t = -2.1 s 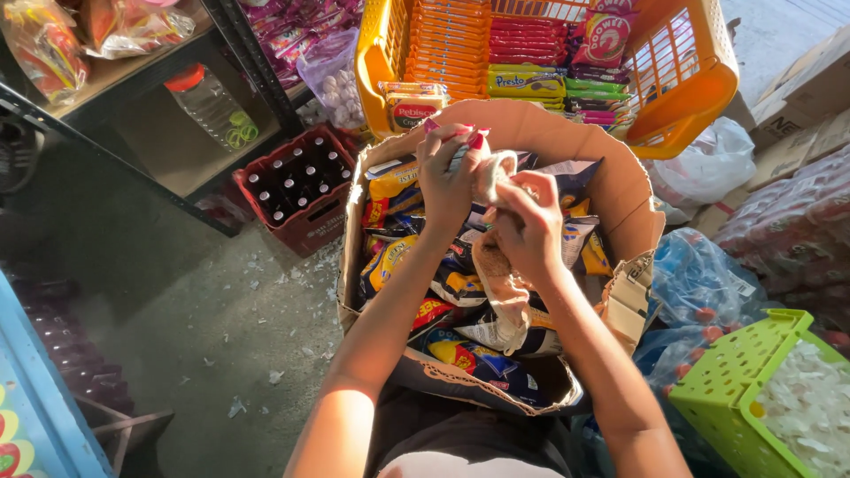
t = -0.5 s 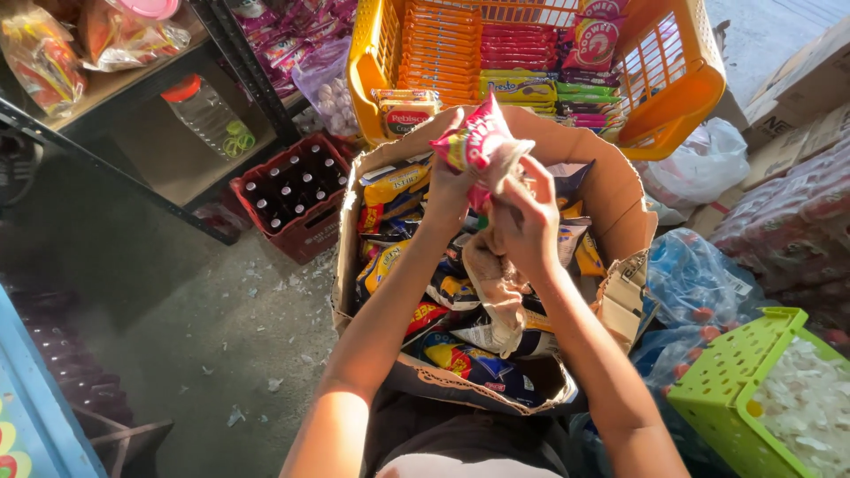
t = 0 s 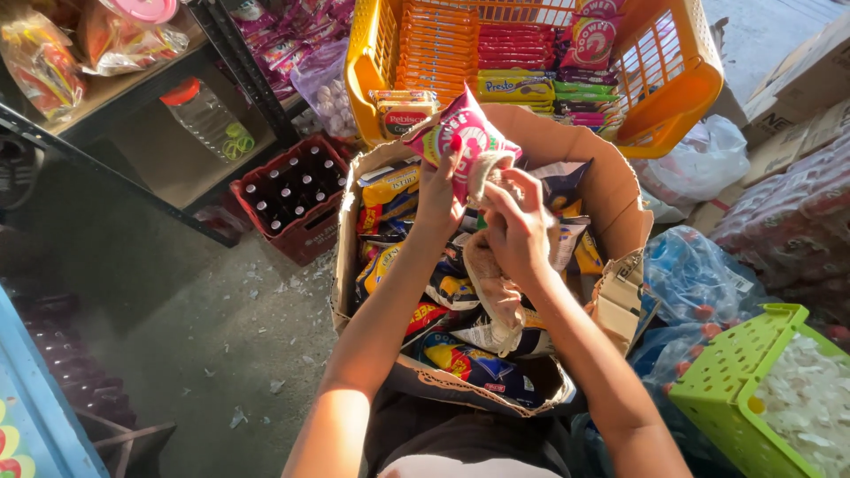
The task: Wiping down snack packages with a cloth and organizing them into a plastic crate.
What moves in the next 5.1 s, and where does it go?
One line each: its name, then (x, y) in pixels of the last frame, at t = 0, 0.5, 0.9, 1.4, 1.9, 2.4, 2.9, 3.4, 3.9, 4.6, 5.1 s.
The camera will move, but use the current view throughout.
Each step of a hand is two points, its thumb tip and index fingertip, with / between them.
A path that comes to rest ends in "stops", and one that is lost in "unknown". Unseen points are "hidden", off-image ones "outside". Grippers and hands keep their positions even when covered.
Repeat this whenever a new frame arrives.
pink snack packet: (462, 142) (462, 146) (460, 142) (468, 146) (490, 152) (503, 154) (500, 180) (497, 178) (520, 172) (506, 169) (485, 162)
left hand: (452, 147)/(455, 134) (453, 150)/(450, 136) (455, 151)/(456, 139) (463, 153)/(460, 138) (499, 173)/(480, 127) (512, 198)/(504, 134) (507, 190)/(510, 147) (479, 169)/(491, 160) (513, 188)/(502, 130) (504, 182)/(502, 154) (477, 151)/(480, 148)
right hand: (497, 209)/(492, 183) (518, 192)/(508, 172) (488, 215)/(469, 200) (522, 193)/(517, 169) (533, 197)/(532, 161) (537, 200)/(533, 168) (542, 196)/(535, 161) (500, 204)/(534, 159) (496, 204)/(577, 170) (488, 200)/(551, 168) (486, 203)/(523, 166)

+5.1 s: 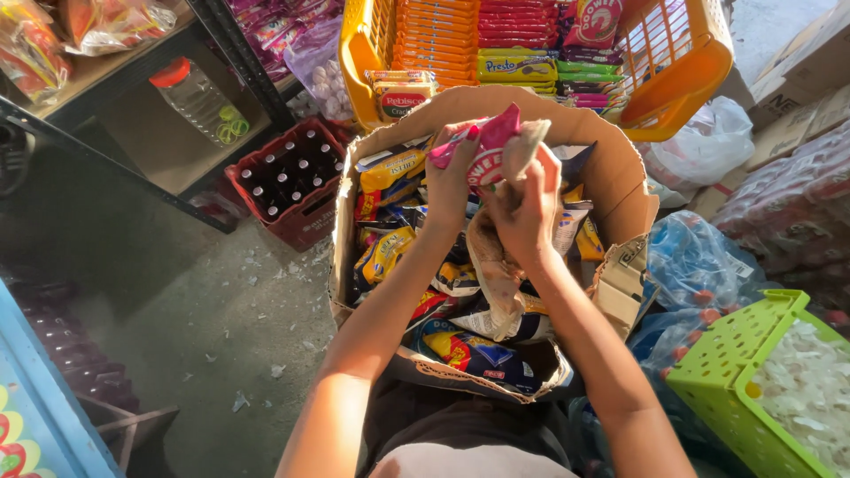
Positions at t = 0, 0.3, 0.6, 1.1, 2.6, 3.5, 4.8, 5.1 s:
pink snack packet: (485, 150) (483, 143) (486, 144) (498, 148) (502, 151) (480, 177) stops
left hand: (476, 140)/(480, 136) (481, 144)/(472, 137) (492, 151)/(476, 137) (495, 155)/(483, 133) (462, 141)/(490, 119) (467, 132)/(469, 125) (456, 132)/(474, 127) (459, 133)/(476, 127)
right hand: (486, 193)/(524, 155) (519, 187)/(515, 159) (518, 185)/(516, 161) (542, 173)/(538, 153) (503, 181)/(539, 133) (512, 179)/(514, 163) (517, 189)/(518, 183) (511, 197)/(511, 183)

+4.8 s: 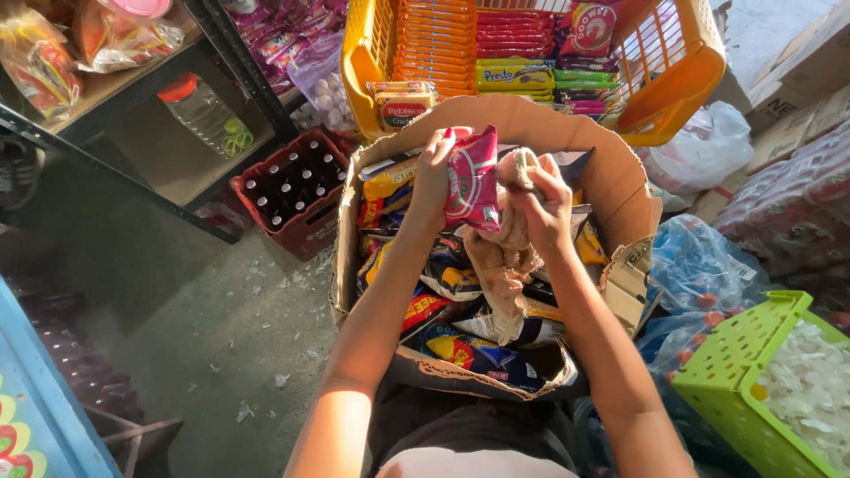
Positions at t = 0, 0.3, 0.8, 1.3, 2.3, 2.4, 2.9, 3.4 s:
pink snack packet: (473, 179) (477, 182) (474, 180) (468, 171) (443, 149) (442, 149) (446, 151) (474, 155)
left hand: (450, 136)/(468, 132) (453, 138)/(470, 131) (446, 138)/(461, 131) (437, 133)/(449, 129) (395, 138)/(393, 122) (393, 142)/(389, 131) (400, 141)/(394, 120) (437, 132)/(444, 114)
right hand: (511, 192)/(512, 185) (506, 200)/(505, 186) (506, 200)/(507, 186) (513, 191)/(513, 180) (493, 198)/(498, 181) (485, 201)/(490, 184) (491, 201)/(494, 181) (500, 191)/(497, 161)

